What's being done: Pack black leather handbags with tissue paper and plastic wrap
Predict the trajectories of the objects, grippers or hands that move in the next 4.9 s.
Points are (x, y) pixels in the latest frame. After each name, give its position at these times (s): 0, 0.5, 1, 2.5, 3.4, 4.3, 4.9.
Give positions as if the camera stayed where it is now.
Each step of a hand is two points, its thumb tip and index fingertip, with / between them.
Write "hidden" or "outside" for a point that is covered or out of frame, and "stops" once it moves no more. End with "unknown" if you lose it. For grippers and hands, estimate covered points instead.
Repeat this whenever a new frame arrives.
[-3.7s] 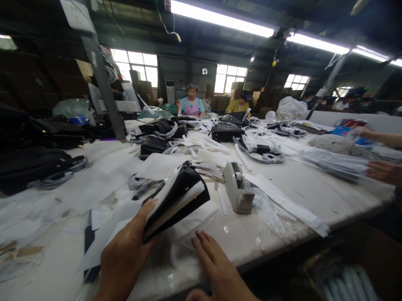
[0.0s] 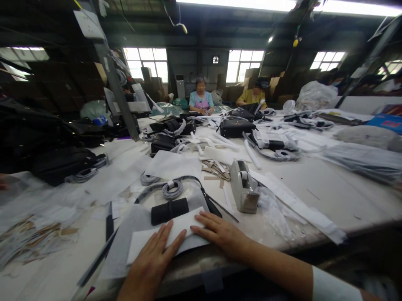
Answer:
thin white tissue strip: (212, 278) (212, 278) (204, 234) (200, 217) (196, 212) (202, 238) (204, 220)
left hand: (162, 250)/(183, 233) (187, 224)/(183, 231) (194, 241)/(200, 218) (194, 241)/(198, 220) (195, 242)/(198, 222) stops
right hand: (209, 237)/(192, 229) (208, 236)/(192, 227) (206, 225)/(197, 219) (195, 207)/(191, 207) (198, 225)/(193, 229) (203, 237)/(193, 233) (192, 198)/(190, 192)

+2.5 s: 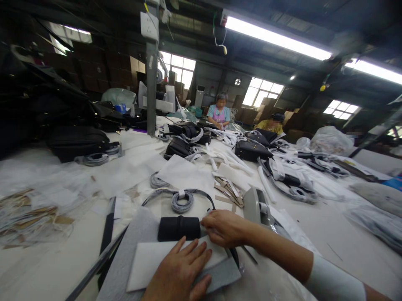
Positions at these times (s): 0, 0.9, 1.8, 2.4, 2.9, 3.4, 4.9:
black leather handbag with white padding: (176, 251) (174, 259) (174, 263) (176, 256) (175, 252) (173, 253) (175, 249)
thin white tissue strip: (214, 247) (211, 240) (220, 279) (215, 250) stops
left hand: (205, 277)/(213, 252) (207, 280)/(214, 254) (203, 281)/(216, 262) (206, 280)/(215, 259) stops
right hand: (210, 233)/(205, 230) (214, 259)/(208, 262) (224, 281)/(211, 271) (205, 218)/(202, 210) (205, 218)/(207, 211) (206, 222)/(206, 210) (206, 222)/(209, 224)

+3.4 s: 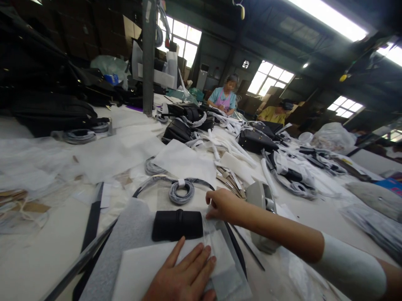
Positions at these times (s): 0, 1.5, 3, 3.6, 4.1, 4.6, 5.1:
black leather handbag with white padding: (171, 255) (173, 252) (180, 273) (178, 273) (175, 267) (176, 263) (175, 261)
thin white tissue strip: (219, 249) (218, 248) outside outside (231, 292) (228, 277) (223, 266)
left hand: (216, 288)/(215, 261) (215, 291)/(216, 263) outside/(221, 271) outside/(228, 288) outside/(226, 292) outside/(225, 291) outside/(222, 292)
right hand: (208, 217)/(207, 204) (207, 216)/(210, 218) outside outside outside/(235, 300) (239, 287)/(229, 279) (232, 274)/(223, 269)

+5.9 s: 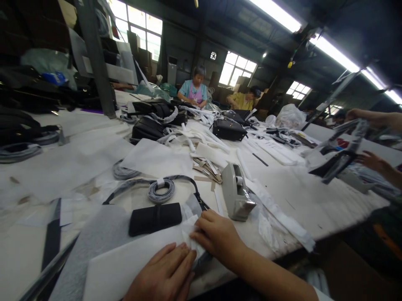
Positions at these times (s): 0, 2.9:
black leather handbag with white padding: (148, 249) (154, 238)
right hand: (192, 234)/(198, 234) (256, 221)/(263, 228)

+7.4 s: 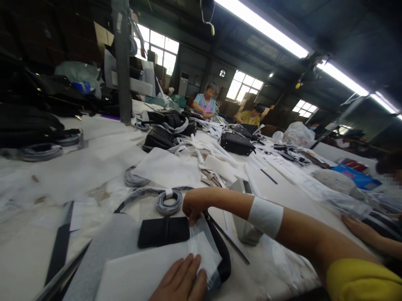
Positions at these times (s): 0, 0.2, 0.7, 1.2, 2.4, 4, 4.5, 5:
black leather handbag with white padding: (160, 258) (158, 262) (159, 265) (158, 269) (170, 265) hidden hidden (163, 247)
thin white tissue strip: (202, 249) (204, 249) (205, 255) (202, 260) (214, 248) hidden hidden (188, 199)
long white tissue strip: hidden hidden hidden (316, 250) (316, 250) (285, 221) (311, 236) outside
left hand: (196, 287)/(202, 274) (199, 289)/(204, 273) outside/(207, 275) outside/(205, 274) outside/(169, 295) unknown
right hand: (191, 224)/(193, 218) (195, 238)/(180, 214) (193, 225)/(184, 211) (215, 283)/(204, 266) (186, 297)/(171, 277) (284, 227)/(286, 226) (306, 222)/(297, 213) outside/(198, 245)

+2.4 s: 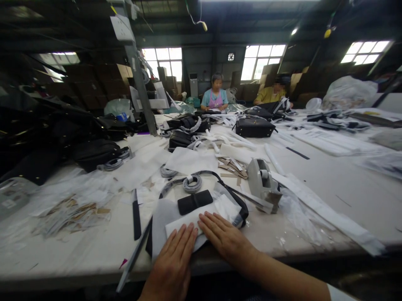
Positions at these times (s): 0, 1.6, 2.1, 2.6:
black leather handbag with white padding: (196, 219) hidden hidden (188, 207)
thin white tissue strip: (226, 209) hidden hidden (200, 176)
long white tissue strip: (311, 202) (304, 190) (322, 195) (243, 285)
right hand: (209, 238)/(197, 225) (310, 199)/(314, 198) (325, 187)/(317, 180) (220, 243)/(213, 207)

